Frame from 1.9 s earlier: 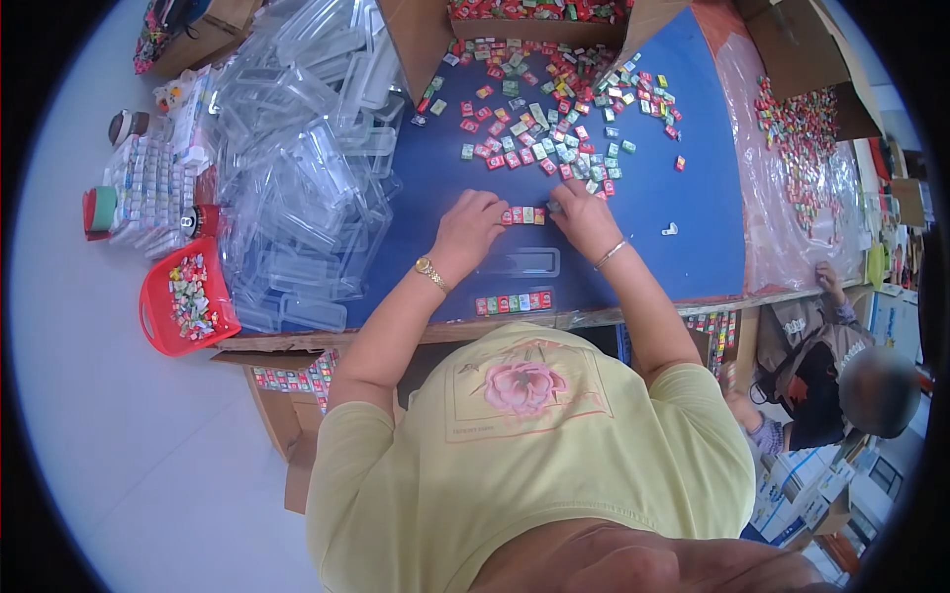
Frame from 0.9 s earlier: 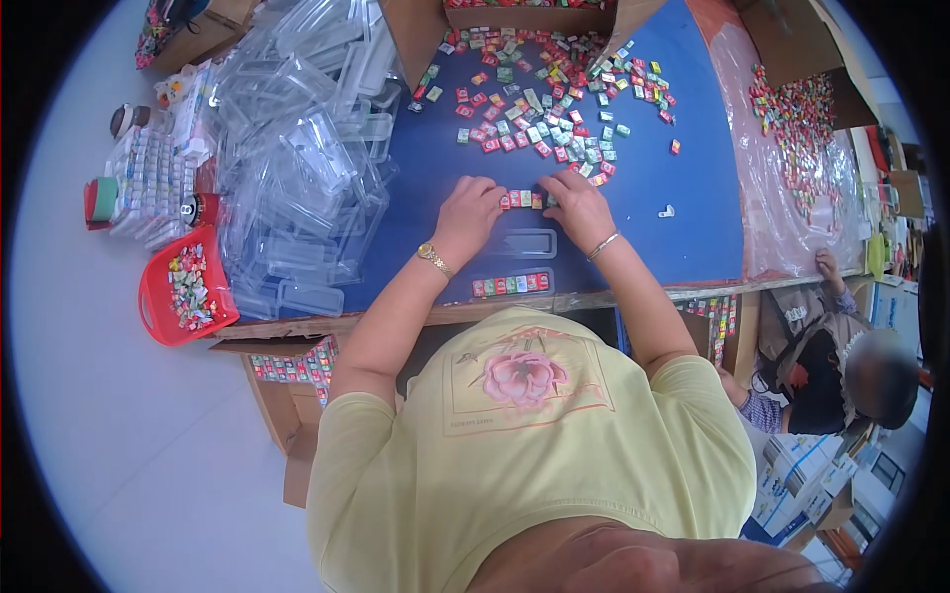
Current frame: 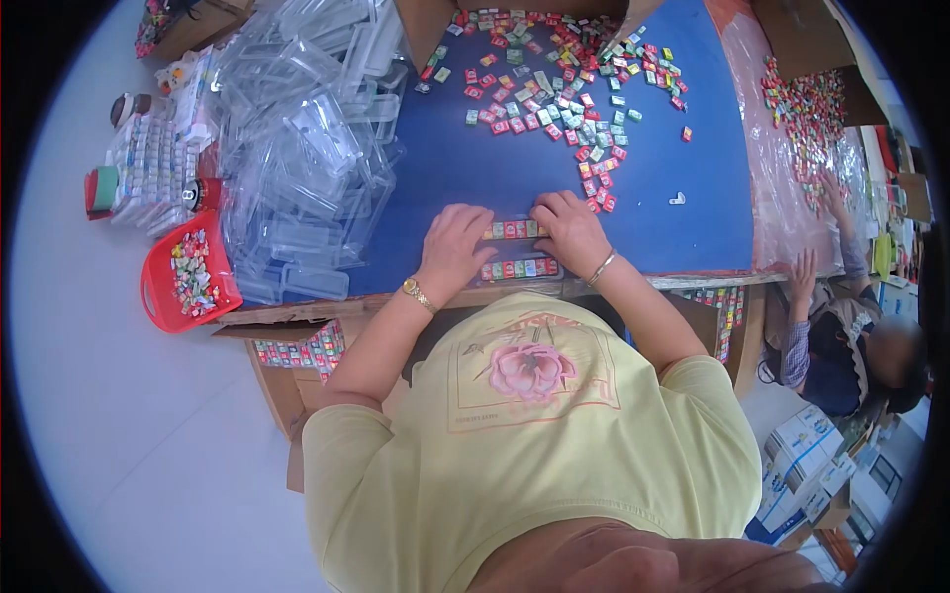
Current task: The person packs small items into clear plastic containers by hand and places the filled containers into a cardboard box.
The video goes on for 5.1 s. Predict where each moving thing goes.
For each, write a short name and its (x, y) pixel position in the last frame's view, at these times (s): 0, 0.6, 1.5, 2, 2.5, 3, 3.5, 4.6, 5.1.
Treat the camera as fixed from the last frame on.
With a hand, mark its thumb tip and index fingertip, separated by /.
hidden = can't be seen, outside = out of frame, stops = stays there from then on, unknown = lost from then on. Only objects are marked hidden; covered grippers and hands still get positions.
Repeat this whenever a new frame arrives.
clear plastic tray: (514, 231) (517, 269) stops
row of small colorful packets: (514, 230) (516, 269) stops
left hand: (491, 241)/(491, 217) (434, 232)/(424, 214) (478, 129)/(477, 111) (500, 134)/(501, 122) (475, 163)/(463, 148) (491, 165)/(497, 150) (486, 177)/(478, 160) (513, 138)/(511, 116) (478, 170)/(478, 148)
right hand: (539, 237)/(536, 216) (545, 275)/(543, 263) (526, 141)/(523, 126) (516, 115)/(506, 103) (539, 166)/(534, 149) (521, 162)/(520, 150) (515, 156)/(509, 146) (549, 139)/(547, 124) (528, 168)/(533, 151)

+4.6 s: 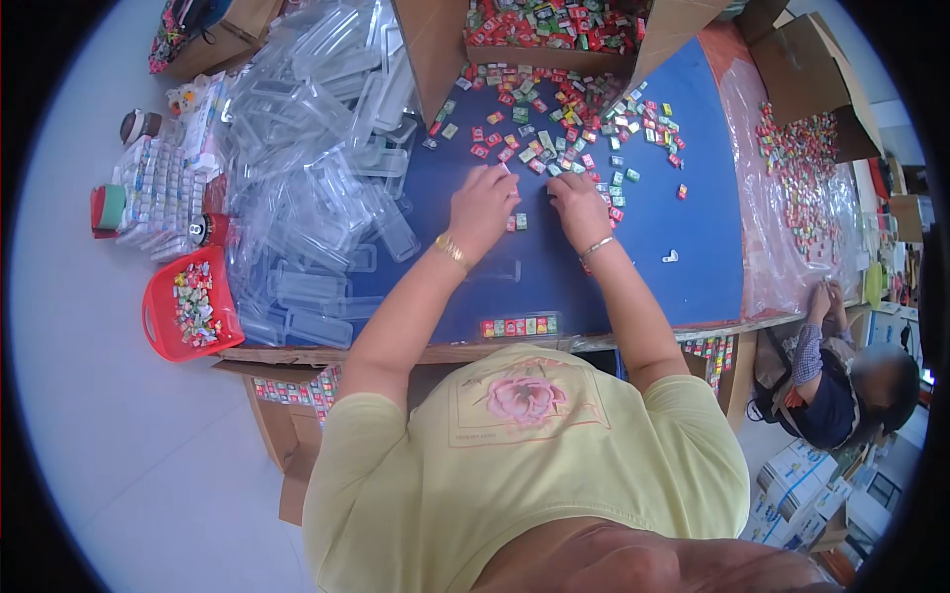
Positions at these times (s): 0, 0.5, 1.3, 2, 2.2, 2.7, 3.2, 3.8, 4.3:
clear plastic tray: (487, 270) (487, 270) (487, 270) (474, 272) (472, 273) (471, 271) (467, 275) (513, 331) (520, 327)
clear plastic tray: (393, 228) (393, 228) (393, 228) (393, 228) (393, 228) (393, 228) (393, 228) (395, 224) (414, 241)
row of small colorful packets: (512, 222) (507, 222) (515, 221) (478, 268) (476, 269) (475, 269) (468, 271) (513, 330) (519, 330)
left hand: (516, 201)/(515, 179) (481, 230)/(482, 209) (494, 236)/(498, 210) (450, 282)/(456, 264) (451, 281)/(454, 260) (452, 285)/(449, 265) (446, 288)/(445, 263) (425, 245)/(394, 233) (406, 259)/(404, 258)
right hand: (551, 200)/(549, 186) (529, 229)/(534, 213) (543, 234)/(540, 207) (509, 281)/(504, 262) (506, 277)/(505, 264) (505, 272)/(503, 263) (499, 280)/(495, 262) (545, 346)/(546, 330) (548, 220)/(555, 213)

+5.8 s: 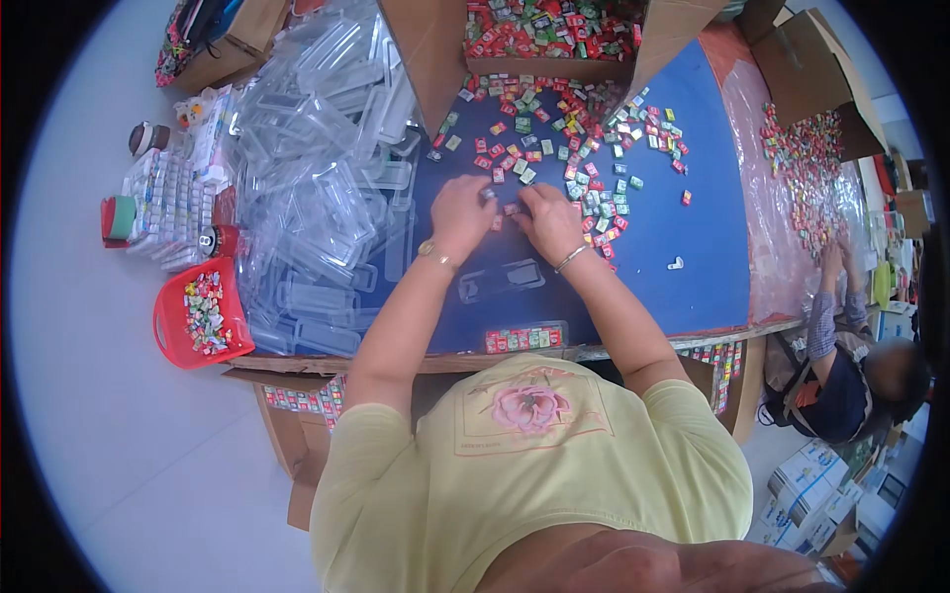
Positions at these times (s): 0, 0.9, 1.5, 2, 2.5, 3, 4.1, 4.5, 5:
clear plastic tray: (500, 280) (500, 280) (500, 280) (500, 280) (500, 280) (500, 280) (495, 287) (515, 339) (525, 337)
clear plastic tray: (398, 242) (398, 242) (398, 242) (398, 242) (398, 242) (398, 242) (402, 237) (420, 240) (507, 269)
row of small colorful packets: hidden (514, 227) (509, 226) (520, 226) (527, 225) (523, 226) (496, 285) (514, 339) (525, 336)
left hand: (492, 203)/(486, 184) (504, 178)/(493, 167) (497, 241)/(493, 214) (502, 247)/(506, 217) (515, 245)/(511, 215) (507, 245)/(511, 222) (408, 254)/(389, 239) (423, 264)/(416, 251) (505, 285)/(501, 269)
right hand: (518, 215)/(522, 198) (526, 195)/(532, 182) (534, 243)/(523, 217) (542, 235)/(535, 209) (521, 182)/(524, 159) (543, 233)/(534, 215) (520, 295)/(508, 277) (543, 351)/(535, 337) (590, 272)/(600, 240)

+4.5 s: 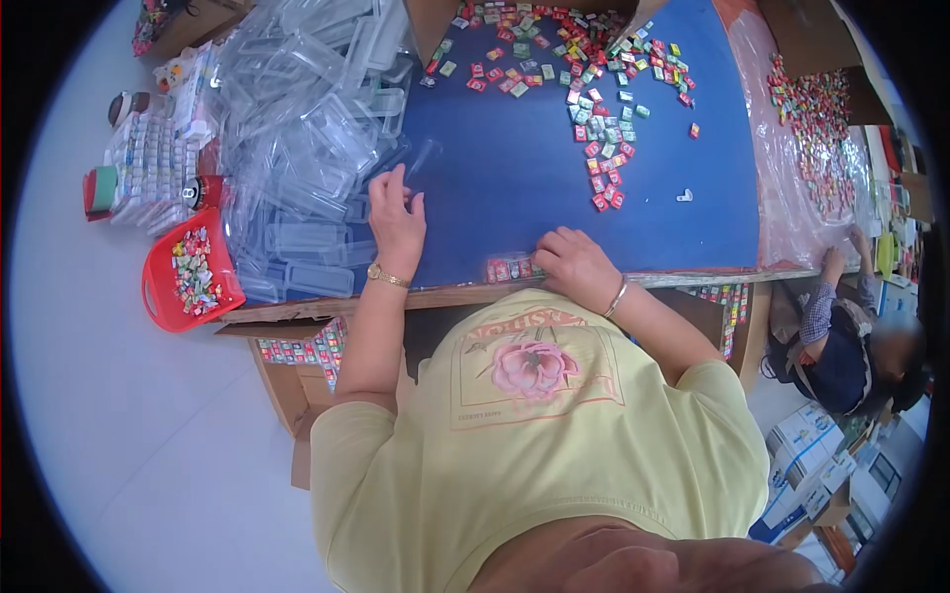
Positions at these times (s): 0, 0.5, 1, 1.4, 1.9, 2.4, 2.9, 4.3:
clear plastic tray: (414, 163) (509, 191) (524, 198) stops
left hand: (418, 191)/(410, 177) (507, 210)/(503, 193) (515, 138)/(514, 122) (511, 149)/(506, 133) (492, 130)/(493, 125) (497, 152)/(507, 136) (493, 156)/(496, 145) (495, 126)/(502, 108)
right hand: (550, 281)/(541, 265) (597, 199)/(607, 166) (541, 141)/(538, 124) (537, 145)/(546, 131) (556, 143)/(543, 132) (587, 118)/(589, 105) (513, 152)/(510, 143) (576, 146)/(574, 129)

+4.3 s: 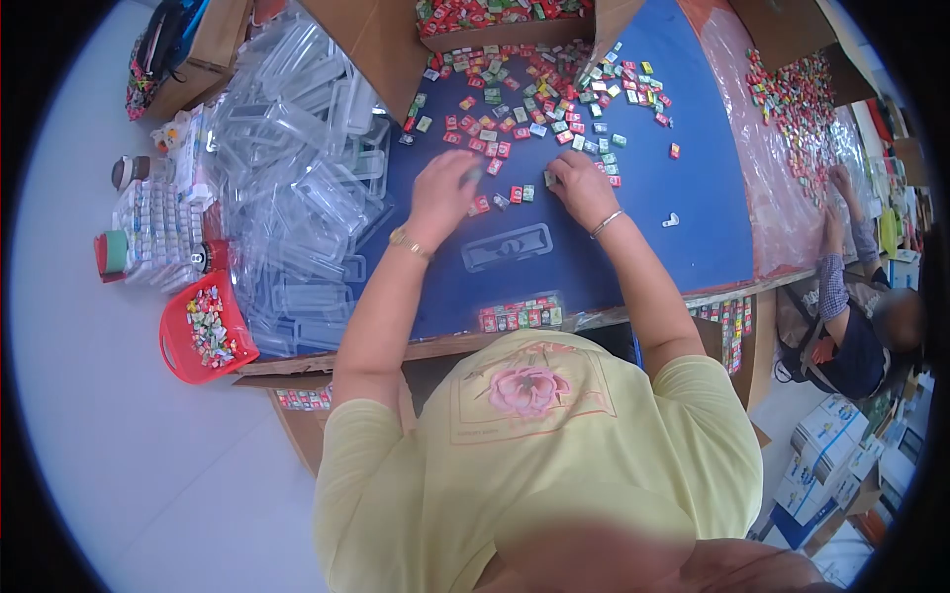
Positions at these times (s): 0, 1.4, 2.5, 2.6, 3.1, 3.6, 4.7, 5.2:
clear plastic tray: (506, 248) (506, 248) (493, 252) (495, 252) (507, 318) (520, 311) stops
clear plastic tray: hidden hidden hidden hidden (333, 205) (492, 229) (511, 272) (511, 272)
row of small colorful packets: (502, 200) (505, 204) (491, 252) (494, 252) (505, 318) (520, 311) stops
left hand: (472, 180)/(476, 161) (493, 218)/(494, 199) (465, 257)/(460, 244) (423, 234)/(417, 223) (329, 213)/(316, 208) (472, 239)/(475, 232) (493, 179)/(495, 166) (490, 198)/(492, 186)
right hand: (555, 186)/(551, 170) (529, 206)/(518, 193) (516, 252)/(513, 238) (519, 260)/(514, 245) (535, 324)/(532, 311) (544, 282)/(544, 272) (554, 174)/(550, 162) (552, 175)/(545, 157)

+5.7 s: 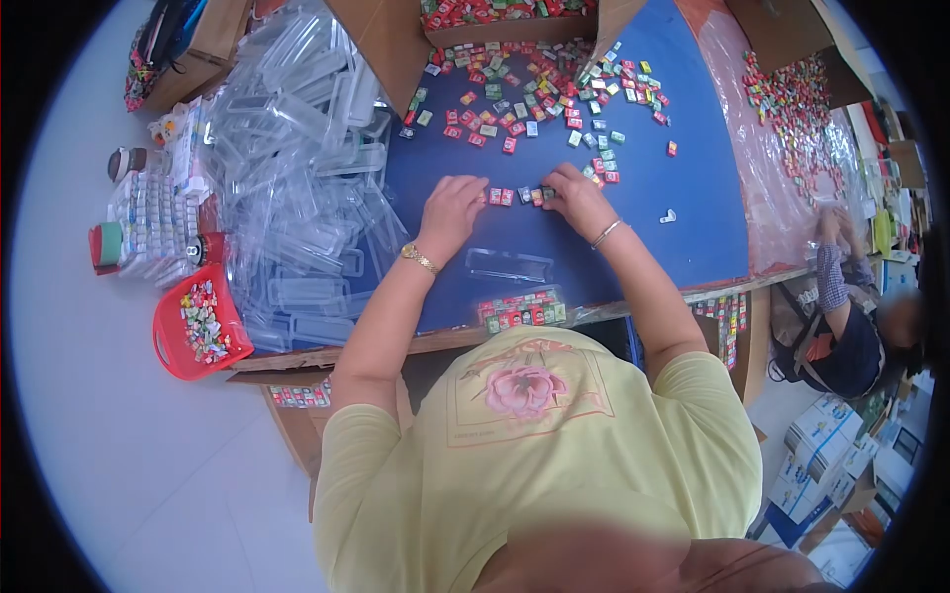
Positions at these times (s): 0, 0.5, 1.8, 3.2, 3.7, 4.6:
clear plastic tray: (509, 265) (509, 265) (509, 265) (519, 241) (509, 242) (512, 311)
row of small colorful packets: (517, 196) (521, 196) (514, 193) (519, 241) (509, 243) (512, 312)
left hand: (481, 204)/(485, 184) (497, 206)/(499, 187) (485, 216)/(487, 192) (489, 258)/(488, 249) (488, 267)/(486, 250) (487, 314)/(489, 296)
right hand: (548, 203)/(545, 183) (589, 188)/(585, 168) (534, 213)/(528, 181) (550, 231)/(550, 225) (537, 242)/(540, 237) (549, 324)/(548, 314)

